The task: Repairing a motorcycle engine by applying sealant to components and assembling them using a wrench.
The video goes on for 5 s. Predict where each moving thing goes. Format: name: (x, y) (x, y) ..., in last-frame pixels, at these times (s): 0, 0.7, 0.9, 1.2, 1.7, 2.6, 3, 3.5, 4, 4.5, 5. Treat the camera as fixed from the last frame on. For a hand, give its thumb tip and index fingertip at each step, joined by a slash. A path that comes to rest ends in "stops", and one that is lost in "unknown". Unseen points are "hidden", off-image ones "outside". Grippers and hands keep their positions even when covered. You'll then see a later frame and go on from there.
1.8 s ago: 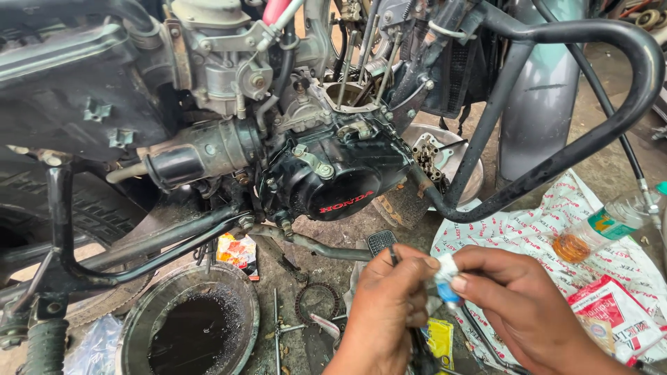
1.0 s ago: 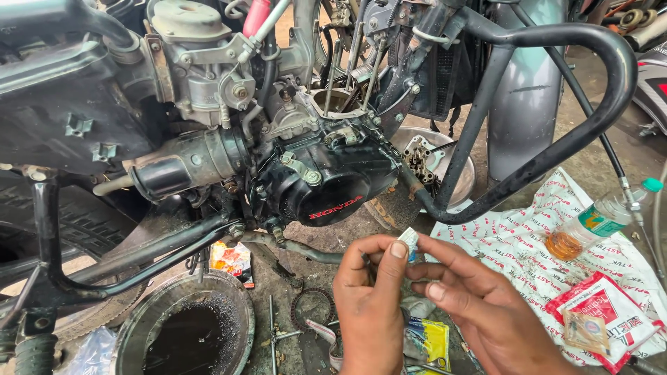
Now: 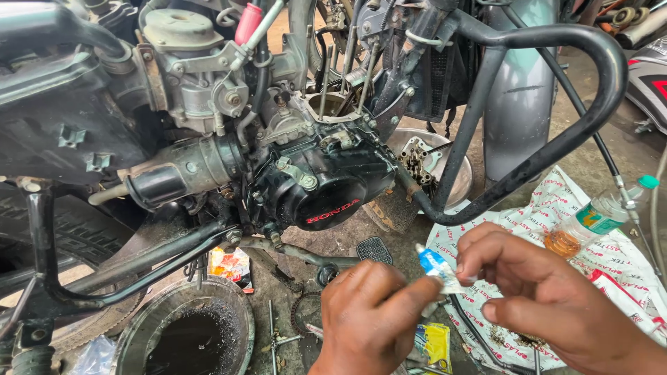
small white and blue sealant tube: (438, 269) (490, 319) (506, 323) (492, 302) (468, 284) hidden hidden hidden hidden hidden hidden
long black rod-like engine part with round cap: (427, 310) (418, 309) (416, 309) (412, 309) (399, 305) (377, 299) (368, 291) (353, 288) (351, 287) (346, 285) (355, 286)
left hand: (420, 303)/(436, 283) (473, 332)/(468, 321) (481, 329)/(475, 310) (465, 310)/(466, 308) (456, 300)/(448, 292) (300, 227)/(346, 227) (264, 237)/(322, 223) (246, 243)/(305, 230) (260, 247)/(317, 239) (251, 245)/(301, 252) (253, 249)/(310, 251)
right hand: (491, 318)/(471, 279) (502, 319)/(520, 273) (519, 316)/(576, 295) (504, 298)/(550, 292) (484, 294)/(478, 281) (461, 312)/(445, 279) (434, 360)/(399, 301) (433, 341)/(390, 284) (426, 333)/(390, 283) (419, 338)/(388, 289) (415, 339)/(391, 281)

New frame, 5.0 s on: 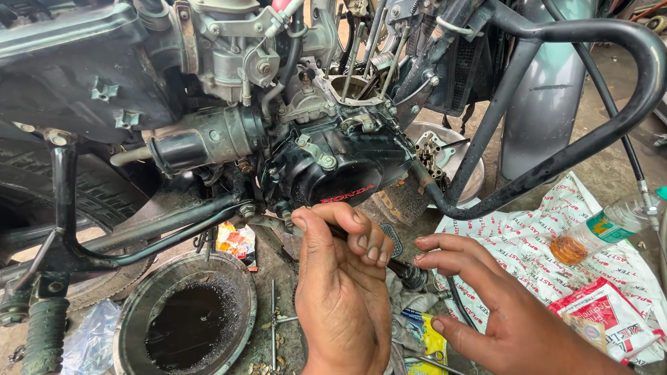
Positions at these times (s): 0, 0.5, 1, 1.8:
long black rod-like engine part with round cap: (394, 266) (383, 258) (403, 273) (386, 296)
left hand: (292, 219)/(350, 227) (278, 217)/(324, 206) (284, 223)/(350, 181) (274, 221)/(322, 239)
right hand: (438, 326)/(420, 266) (426, 322)/(413, 279) (436, 328)/(429, 272) (425, 356)/(416, 311)

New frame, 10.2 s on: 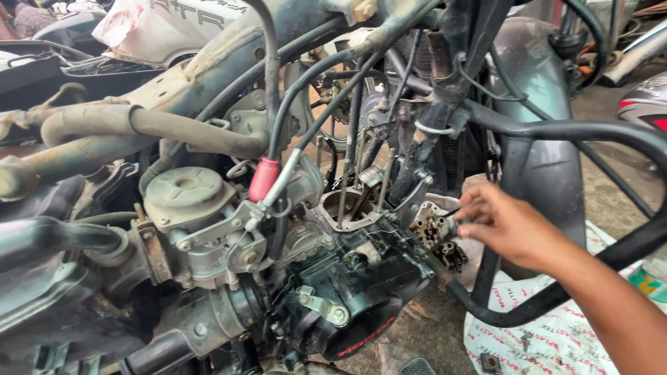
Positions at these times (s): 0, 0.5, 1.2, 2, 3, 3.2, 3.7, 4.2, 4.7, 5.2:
long black rod-like engine part with round cap: (467, 217) (512, 311) outside outside outside outside outside outside outside (528, 360)
right hand: (463, 226)/(467, 200) outside/(575, 338) outside outside outside outside outside outside outside outside

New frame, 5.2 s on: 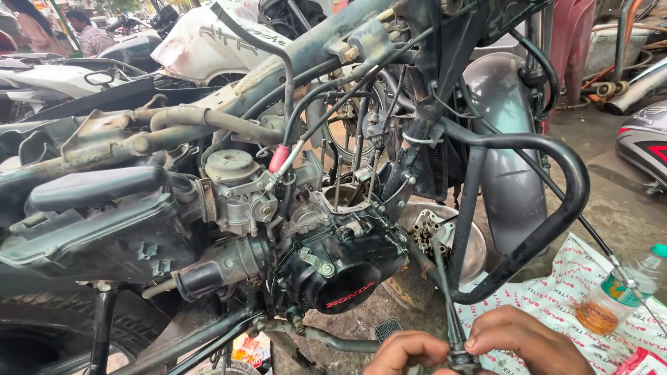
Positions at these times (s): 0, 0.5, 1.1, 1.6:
long black rod-like engine part with round cap: (447, 302) (455, 320) (446, 335) (442, 335)
left hand: (452, 369)/(439, 348) outside/(451, 368) outside outside
right hand: outside/(478, 348) outside/(492, 369) outside outside

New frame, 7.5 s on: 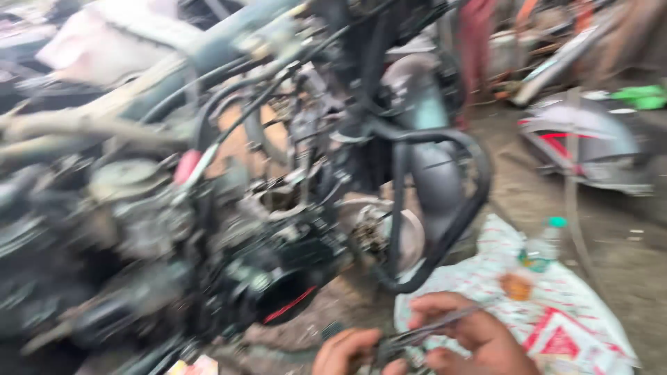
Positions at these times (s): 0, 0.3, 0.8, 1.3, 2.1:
long black rod-like engine part with round cap: (422, 331) (382, 352) (378, 356) (363, 360) (382, 349)
left hand: (389, 361)/(360, 337) (365, 351)/(341, 314) (361, 356)/(353, 326) (355, 362)/(352, 335) (365, 338)/(361, 324)
right hand: (426, 353)/(414, 314) (396, 362)/(386, 343) (387, 365)/(376, 344) (373, 367)/(364, 348) (392, 364)/(392, 348)

